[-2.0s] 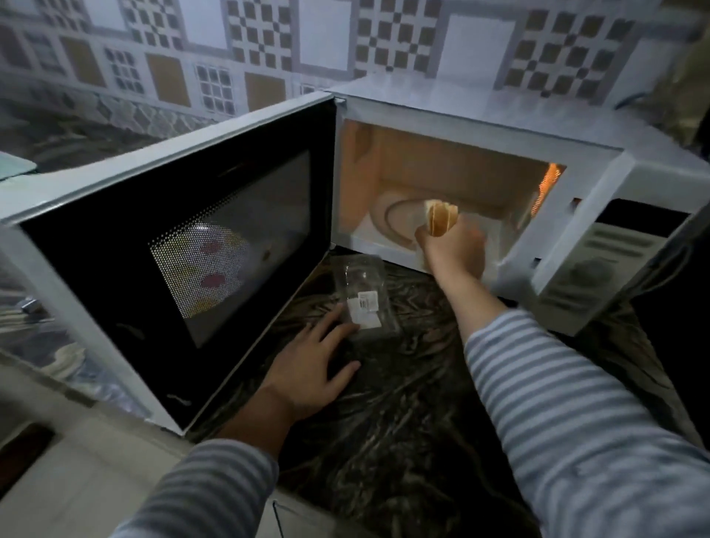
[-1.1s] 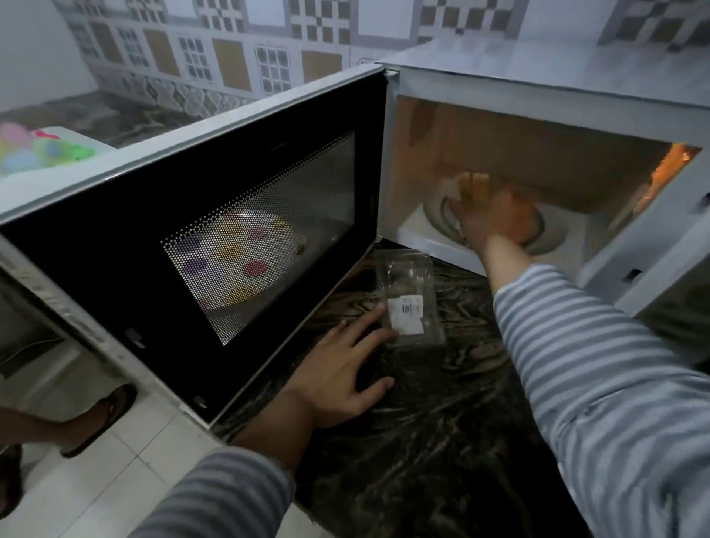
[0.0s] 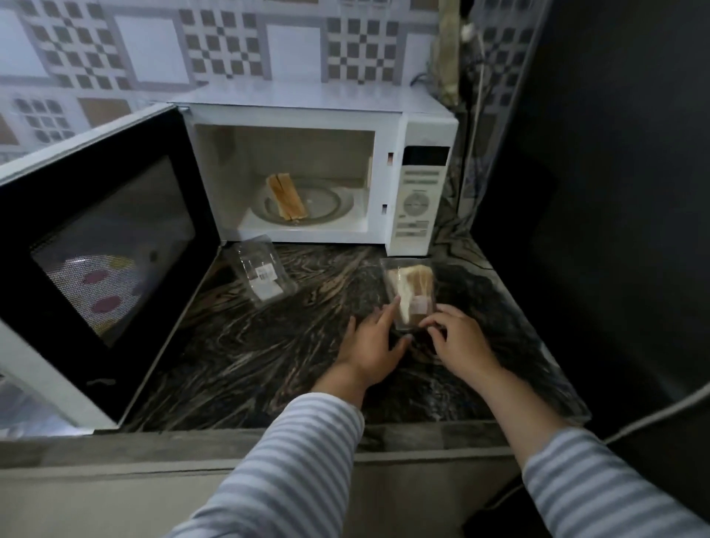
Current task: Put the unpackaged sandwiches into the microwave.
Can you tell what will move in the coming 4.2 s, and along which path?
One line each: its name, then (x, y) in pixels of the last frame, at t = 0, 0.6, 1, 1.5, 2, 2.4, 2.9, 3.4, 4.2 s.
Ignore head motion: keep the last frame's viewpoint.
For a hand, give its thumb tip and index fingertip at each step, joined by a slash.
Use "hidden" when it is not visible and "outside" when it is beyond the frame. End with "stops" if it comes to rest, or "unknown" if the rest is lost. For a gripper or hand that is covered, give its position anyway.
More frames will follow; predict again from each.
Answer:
triangular sandwich: (414, 291) (315, 294) (306, 298) (315, 308) (302, 284) (310, 274) (378, 295) (331, 198) (314, 189)
clear plastic sandwich container: (410, 294) (314, 300) (308, 306) (307, 278) (295, 244) (303, 268) (313, 291) stops
left hand: (408, 332)/(397, 292) (329, 330)/(291, 289) (328, 332)/(276, 283) (313, 280)/(287, 241) (291, 234)/(292, 228) (291, 243)/(290, 232) (305, 313)/(310, 282) (312, 297)/(280, 262) (316, 287)/(281, 263)
right hand: (432, 324)/(420, 318) (341, 323)/(333, 321) (332, 319)/(328, 325) (341, 300)/(343, 280) (285, 290)/(318, 274) (309, 270)/(320, 273) (372, 286)/(400, 280) (326, 191)/(348, 186) (316, 191)/(320, 190)

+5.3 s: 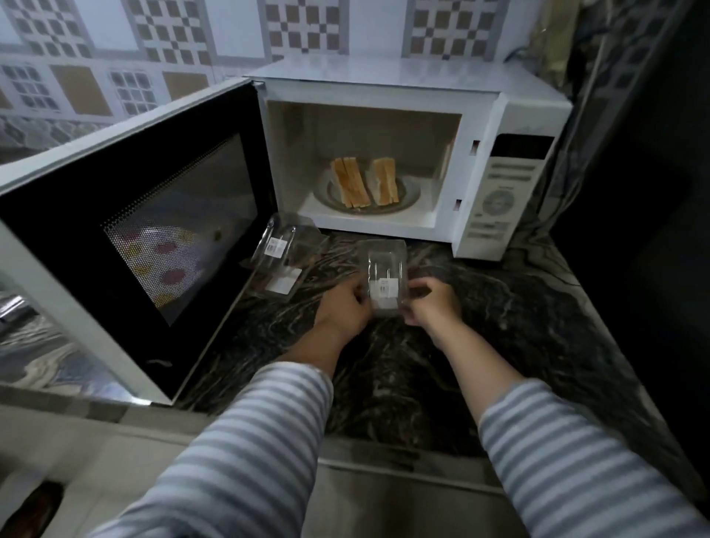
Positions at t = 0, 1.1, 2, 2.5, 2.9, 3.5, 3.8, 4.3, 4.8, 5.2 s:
clear plastic sandwich container: (281, 257) (281, 257) (296, 256) (327, 284) (336, 289) (337, 284) (343, 279) (342, 230) (374, 30) (375, 44)
clear plastic sandwich container: (384, 277) (406, 287) (414, 286) (414, 286) (414, 286) (410, 278) (405, 272) (426, 220) (461, 32) (442, 43)
left hand: (373, 298)/(376, 276) (375, 283)/(378, 279) (291, 288)/(300, 270) (320, 301)/(300, 280) (327, 322)/(318, 297) (347, 271)/(301, 250) (367, 281)/(319, 245) (370, 238)/(321, 186) (402, 36)/outside (397, 35)/outside
right hand: (397, 301)/(403, 288) (429, 289)/(434, 265) (294, 291)/(297, 290) (348, 305)/(349, 298) (361, 315)/(359, 299) (404, 267)/(425, 240) (390, 280)/(426, 241) (411, 232)/(464, 180) (440, 33)/outside (418, 38)/outside

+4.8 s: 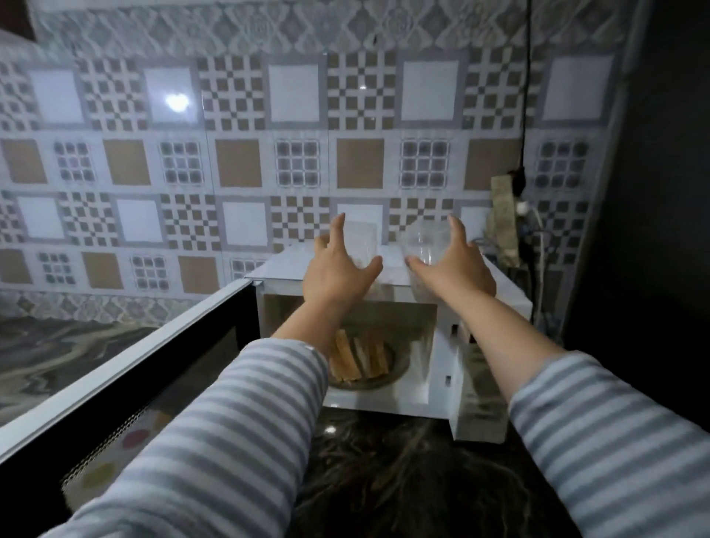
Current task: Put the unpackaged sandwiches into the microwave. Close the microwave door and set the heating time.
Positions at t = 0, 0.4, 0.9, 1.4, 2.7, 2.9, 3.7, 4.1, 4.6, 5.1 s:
clear plastic sandwich container: (426, 250) (413, 245) (413, 244) (418, 247) stops
microwave door: (139, 427) (139, 427) (139, 427) hidden (328, 402) (340, 381) (346, 356) (343, 353) stops
left hand: (379, 255)/(338, 211) (376, 242)/(343, 211) (373, 230)/(335, 205) (299, 269)/(290, 259) (329, 356)/(325, 312) (365, 339)/(354, 300) (422, 312)/(396, 273) (419, 308)/(394, 269) (414, 301)/(392, 268) (418, 380)/(409, 325)
right hand: (410, 253)/(454, 214) (393, 243)/(428, 214) (395, 237)/(432, 216) (335, 309)/(359, 286) (371, 391)/(405, 341) (432, 348)/(462, 305) (436, 308)/(460, 272) (433, 302)/(456, 274) (435, 299)/(457, 278) (464, 375)/(480, 325)

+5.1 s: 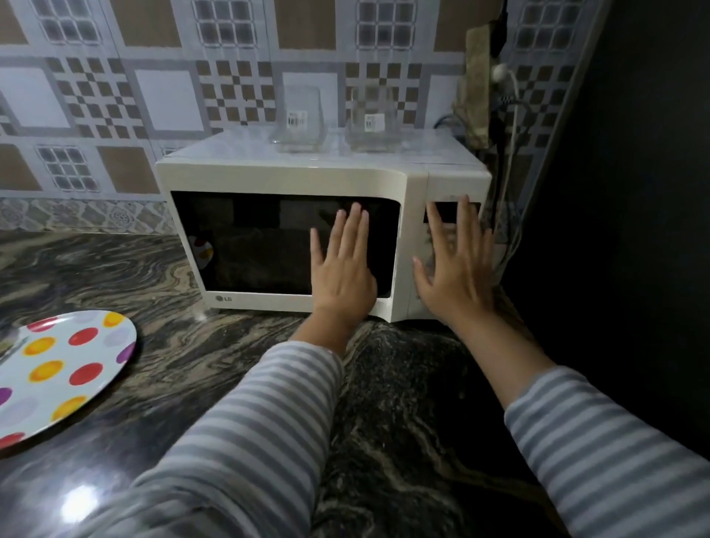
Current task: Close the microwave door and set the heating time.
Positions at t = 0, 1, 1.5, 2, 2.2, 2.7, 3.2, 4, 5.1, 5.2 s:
left hand: (369, 265)/(359, 207) (406, 363)/(383, 329) (406, 364)/(383, 329) (406, 365)/(383, 331) (406, 366)/(383, 331) (404, 366)/(383, 332) (405, 366)/(384, 331) (405, 366)/(384, 331) (426, 209)/(385, 143) (421, 208)/(383, 147)
right hand: (415, 258)/(434, 204) (436, 319)/(445, 267) (439, 313)/(445, 261) (426, 358)/(429, 335) (426, 360)/(429, 337) (426, 361)/(429, 338) (426, 361)/(429, 337) (432, 331)/(441, 284) (442, 190)/(450, 139) (437, 185)/(439, 143)

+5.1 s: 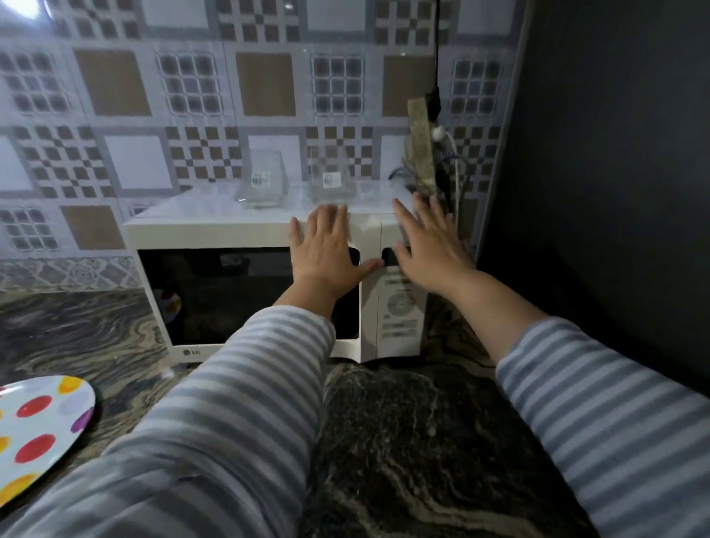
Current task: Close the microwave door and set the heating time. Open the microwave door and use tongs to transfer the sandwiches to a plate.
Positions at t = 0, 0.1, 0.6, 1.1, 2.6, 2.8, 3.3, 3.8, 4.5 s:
microwave door: (253, 293) (253, 292) (252, 291) (256, 291) (237, 329) (205, 353) (110, 399) (72, 412) (13, 404)
polka-dot plate: (27, 433) (27, 433) (27, 433) (27, 433) (27, 433) (27, 433) (27, 433) (27, 433) (66, 426)
left hand: (382, 254)/(341, 198) (377, 253)/(340, 202) (381, 266)/(341, 209) (381, 265)/(341, 207) (258, 255)/(244, 222) (215, 272)/(213, 234) (69, 293)/(117, 260) outside/(40, 287) outside
right hand: (394, 237)/(397, 194) (390, 233)/(389, 196) (389, 230)/(388, 200) (388, 230)/(387, 200) (320, 247)/(338, 228) (264, 280)/(300, 251) (10, 367)/(118, 304) outside outside

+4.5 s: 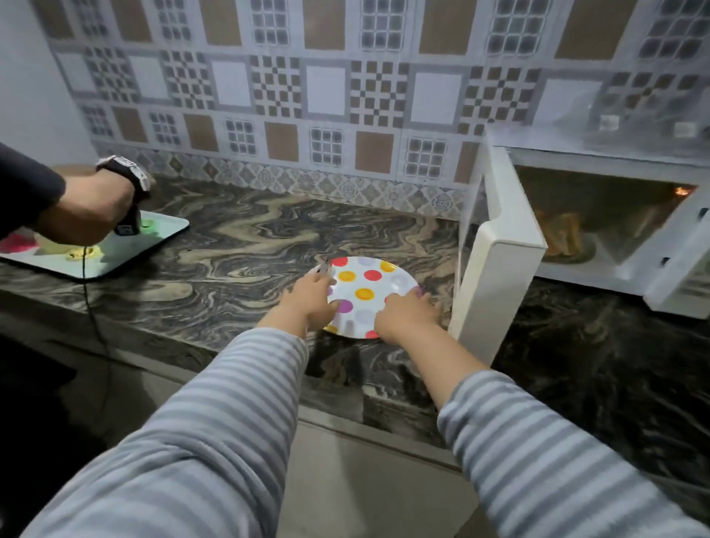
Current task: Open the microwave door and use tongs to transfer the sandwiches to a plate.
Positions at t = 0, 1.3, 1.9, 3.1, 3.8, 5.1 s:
polka-dot plate: (364, 296) (349, 304) (285, 397) outside (632, 374) (621, 340)
metal tongs: (325, 274) (299, 287) (199, 424) outside (583, 347) (571, 334)
left hand: (340, 302)/(334, 284) (315, 314)/(299, 282) (255, 461)/(210, 410) outside/(652, 513) (628, 384)/(574, 340) (550, 348)/(528, 323)
right hand: (388, 315)/(399, 298) (359, 309)/(384, 296) (331, 427)/(347, 377) outside (693, 390)/(694, 367) (573, 336)/(571, 330)

